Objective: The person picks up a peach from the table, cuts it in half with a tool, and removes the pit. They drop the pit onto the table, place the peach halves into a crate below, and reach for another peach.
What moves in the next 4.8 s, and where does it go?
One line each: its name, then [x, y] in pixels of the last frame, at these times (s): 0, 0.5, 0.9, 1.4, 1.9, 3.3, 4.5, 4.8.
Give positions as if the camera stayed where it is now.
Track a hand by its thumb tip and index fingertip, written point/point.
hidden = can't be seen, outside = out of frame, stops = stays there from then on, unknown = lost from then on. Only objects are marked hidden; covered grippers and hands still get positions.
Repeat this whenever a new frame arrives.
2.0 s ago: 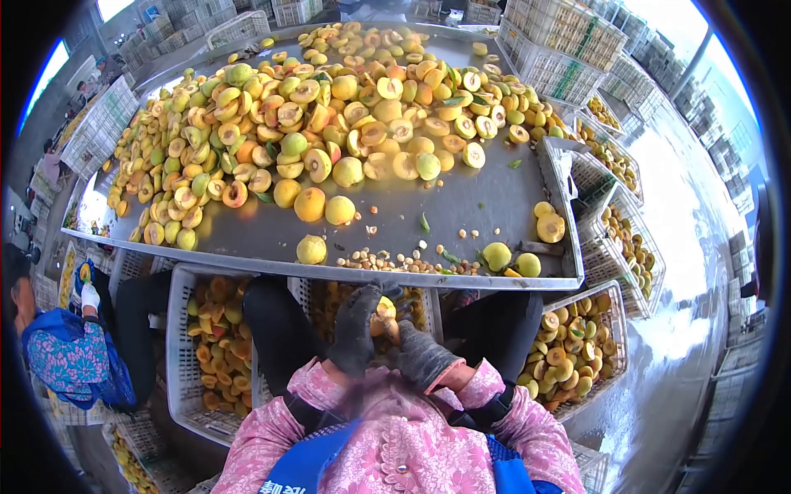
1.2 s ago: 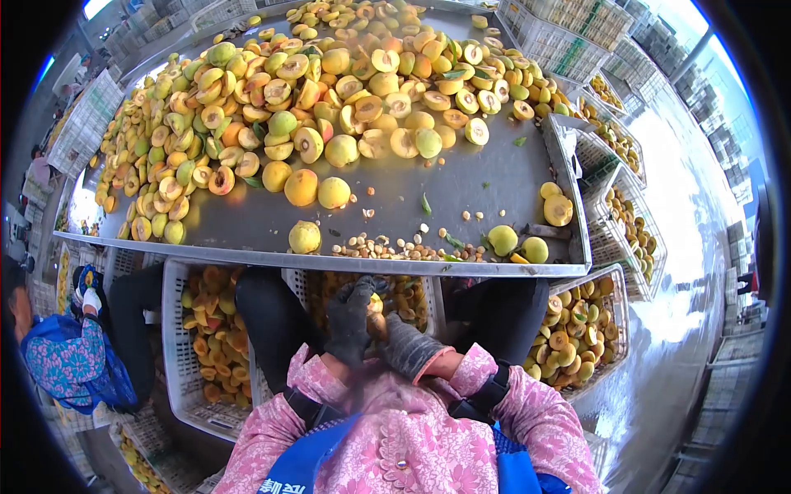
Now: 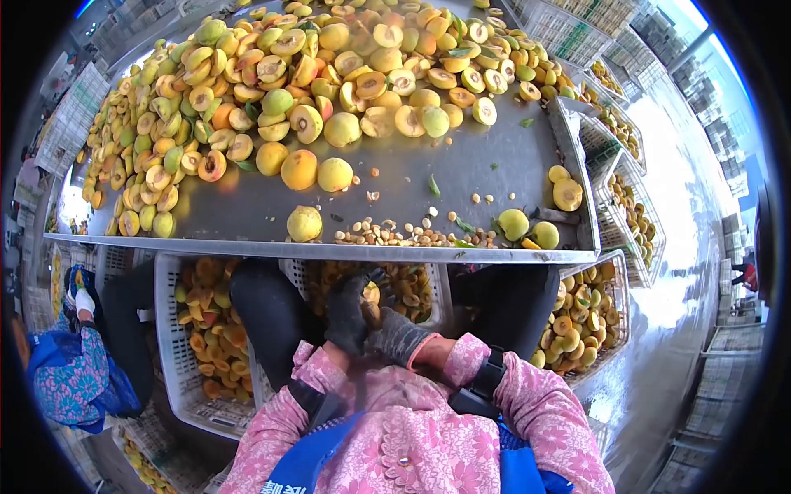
yellow peach half: [370, 294] [366, 294] [368, 297] [375, 301] [376, 301] [369, 294] [375, 308] [376, 310]
left hand: [366, 285]/[375, 274] [359, 285]/[366, 273] [372, 293]/[374, 274] [387, 307]/[386, 283] [378, 298]/[388, 284] [354, 279]/[370, 271] [388, 312]/[392, 289] [393, 314]/[396, 294]
right hand: [362, 343]/[372, 322] [363, 344]/[359, 334] [363, 347]/[367, 329] [377, 347]/[373, 337] [376, 344]/[367, 345] [368, 340]/[370, 338] [368, 349]/[366, 333] [382, 351]/[369, 346]

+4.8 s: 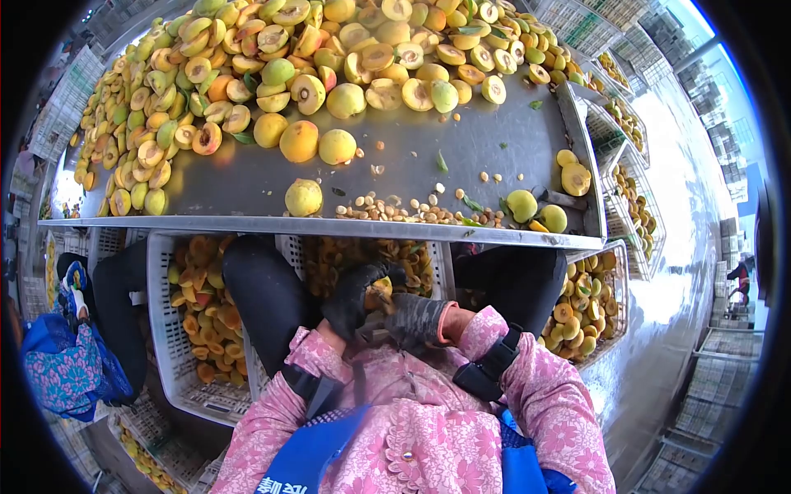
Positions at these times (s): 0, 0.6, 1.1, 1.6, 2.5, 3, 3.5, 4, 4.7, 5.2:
wooden-handled pitting knife: [384, 300] [384, 296] [377, 288] hidden hidden [438, 244] [428, 240] [422, 243] [412, 282] [406, 274]
yellow peach half: [378, 290] [381, 281] [373, 273] [349, 279] hidden hidden hidden hidden hidden hidden
pale yellow peach half: [303, 198] [303, 198] [303, 198] [303, 198] [308, 182] [401, 252] [392, 266] [395, 268] [384, 267] [385, 269]
left hand: [397, 295]/[399, 274] [381, 268]/[396, 260] [369, 259]/[377, 248] [363, 269]/[363, 248] [323, 190]/[312, 168] [414, 287]/[412, 227] [411, 274]/[413, 237] [414, 279]/[416, 239] [365, 235]/[406, 227] [401, 260]/[396, 226]
right hand: [384, 334]/[370, 329] [388, 339]/[371, 324] [370, 312]/[373, 301] [400, 286]/[400, 275] [421, 314]/[422, 297] [417, 272]/[410, 256] [404, 266]/[413, 249] [406, 267]/[414, 248] [411, 319]/[419, 296] [404, 309]/[407, 275]

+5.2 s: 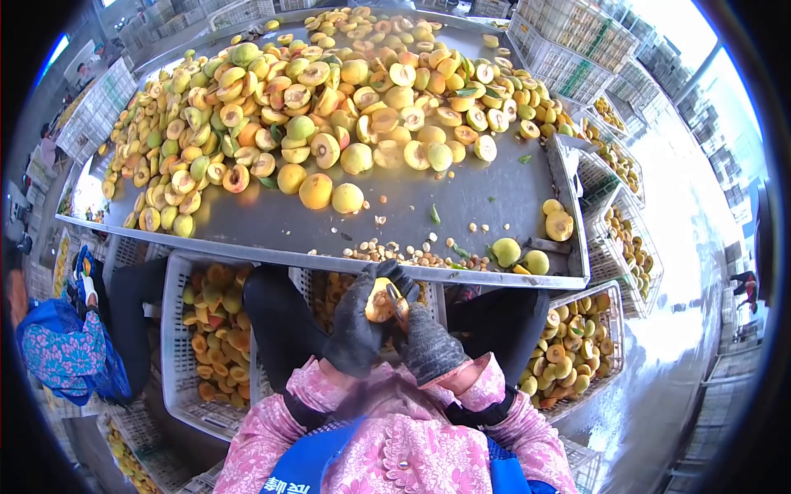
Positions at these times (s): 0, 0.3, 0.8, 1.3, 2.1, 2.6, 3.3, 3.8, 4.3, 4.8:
wooden-handled pitting knife: [398, 305] [393, 307] [389, 317] [380, 312] [380, 321] [382, 327] [383, 325] [409, 305] [391, 290] [393, 293]
orange-yellow peach half: [316, 190] [316, 190] [316, 190] [316, 190] [316, 190] [316, 190] [316, 190] [316, 204] [362, 279] [372, 286]
left hand: [392, 291]/[390, 265] [392, 293]/[388, 273] [386, 298]/[395, 282] [379, 300]/[377, 282] [362, 282]/[385, 282] [370, 290]/[390, 288] [285, 218]/[278, 191] [293, 189]/[325, 184] [386, 280]/[386, 267] [393, 287]/[394, 276]
right hand: [395, 334]/[399, 307] [391, 334]/[387, 298] [397, 339]/[396, 321] [382, 342]/[386, 317] [381, 350]/[373, 338] [384, 348]/[374, 343] [387, 346]/[385, 337] [409, 330]/[404, 316] [397, 319]/[397, 294] [396, 325]/[386, 289]

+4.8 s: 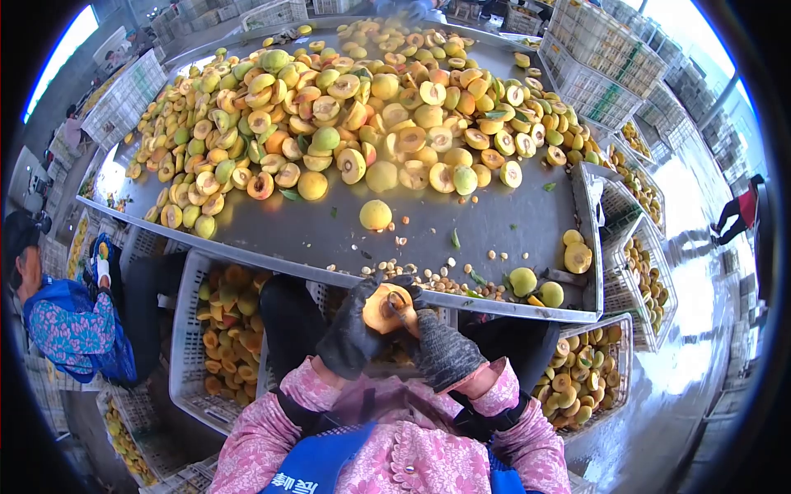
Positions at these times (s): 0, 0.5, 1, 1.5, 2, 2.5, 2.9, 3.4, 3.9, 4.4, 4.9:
wooden-handled pitting knife: [407, 317] [405, 321] [400, 334] [395, 341] [390, 349] [387, 352] [384, 349] [378, 349] [379, 352] stops
orange-yellow peach half: [387, 309] [388, 314] [385, 324] [383, 326] [381, 333] [380, 336] [377, 335] [373, 334] [373, 335] [371, 332] [375, 339]
left hand: [408, 312]/[409, 302] [407, 316]/[407, 309] [398, 331]/[403, 314] [383, 321]/[388, 310] [382, 324]/[386, 315] [387, 336]/[387, 319] [383, 334]/[384, 320] [371, 326]/[380, 319] [374, 332]/[383, 322] [371, 325]/[378, 315] [372, 325]/[386, 323]
right hand: [407, 348]/[400, 313] [401, 350]/[394, 314] [401, 356]/[395, 332] [402, 362]/[405, 350] [390, 372]/[393, 356] [374, 370]/[379, 355] [386, 372]/[390, 355] [370, 372]/[376, 356] [365, 369]/[365, 363] [361, 372]/[366, 360] [370, 375]/[364, 369]

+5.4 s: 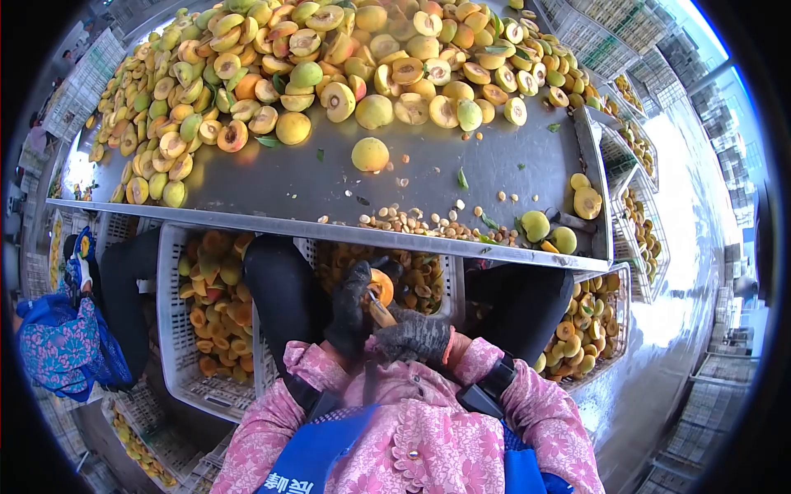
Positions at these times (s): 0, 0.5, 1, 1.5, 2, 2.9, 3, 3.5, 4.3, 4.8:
wooden-handled pitting knife: [379, 311] [379, 309] [423, 291] [441, 291] [463, 281] [469, 253] [466, 266] [447, 293] [426, 287] [415, 303]
orange-yellow peach half: [377, 288] [373, 283] [253, 295] hidden hidden hidden hidden hidden hidden hidden
yellow peach half: [370, 154] [370, 154] [370, 154] [376, 151] [377, 202] [419, 277] [406, 264] [413, 269] [416, 276] [408, 286]
left hand: [359, 271]/[378, 266] [352, 269]/[371, 270] [227, 278]/[246, 259] [384, 159]/[383, 124] [364, 165]/[408, 173] [450, 294]/[448, 255] [444, 283]/[439, 244] [409, 239]/[447, 230] [404, 251]/[433, 234] [425, 289]/[433, 265]
right hand: [375, 336]/[371, 332] [376, 335]/[371, 330] [417, 318]/[417, 310] [433, 319]/[431, 309] [456, 311]/[447, 287] [454, 282]/[459, 248] [454, 301]/[452, 272] [437, 331]/[438, 321] [419, 319]/[412, 292] [419, 336]/[419, 315]

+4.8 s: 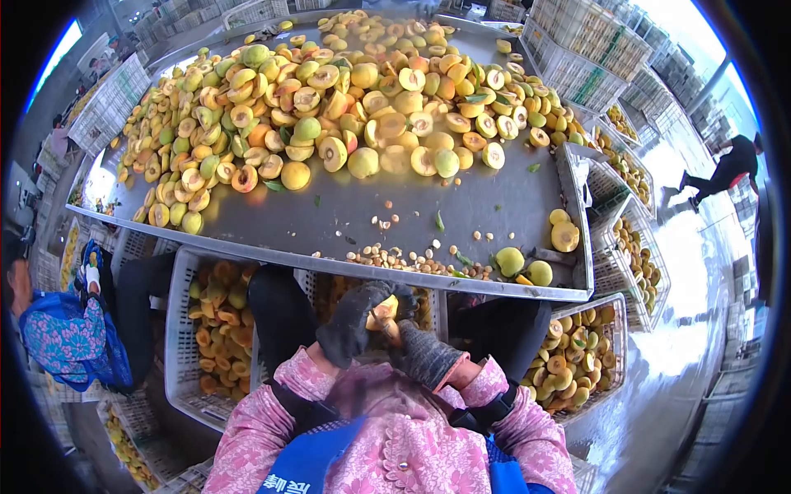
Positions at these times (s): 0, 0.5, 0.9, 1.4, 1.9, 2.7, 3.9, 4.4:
wooden-handled pitting knife: [388, 326] [385, 326] [420, 328] [414, 319] [421, 313] [402, 279] [388, 308] [386, 303]
yellow peach half: [382, 311] [383, 303] [353, 313] hidden hidden hidden hidden hidden
yellow peach half: [295, 175] [295, 175] [295, 175] [293, 174] [305, 203] [384, 300] [375, 299] [375, 295]
left hand: [393, 312]/[401, 292] [376, 292]/[390, 285] [374, 315]/[378, 308] [294, 175]/[276, 168] [288, 182]/[317, 174] [383, 297]/[385, 272] [369, 287]/[382, 272] [374, 282]/[382, 270]
right hand: [390, 355]/[391, 338] [383, 350]/[375, 345] [419, 350]/[408, 340] [409, 342]/[407, 333] [417, 336]/[409, 328] [382, 304]/[400, 291] [385, 338]/[374, 324] [379, 336]/[375, 313]

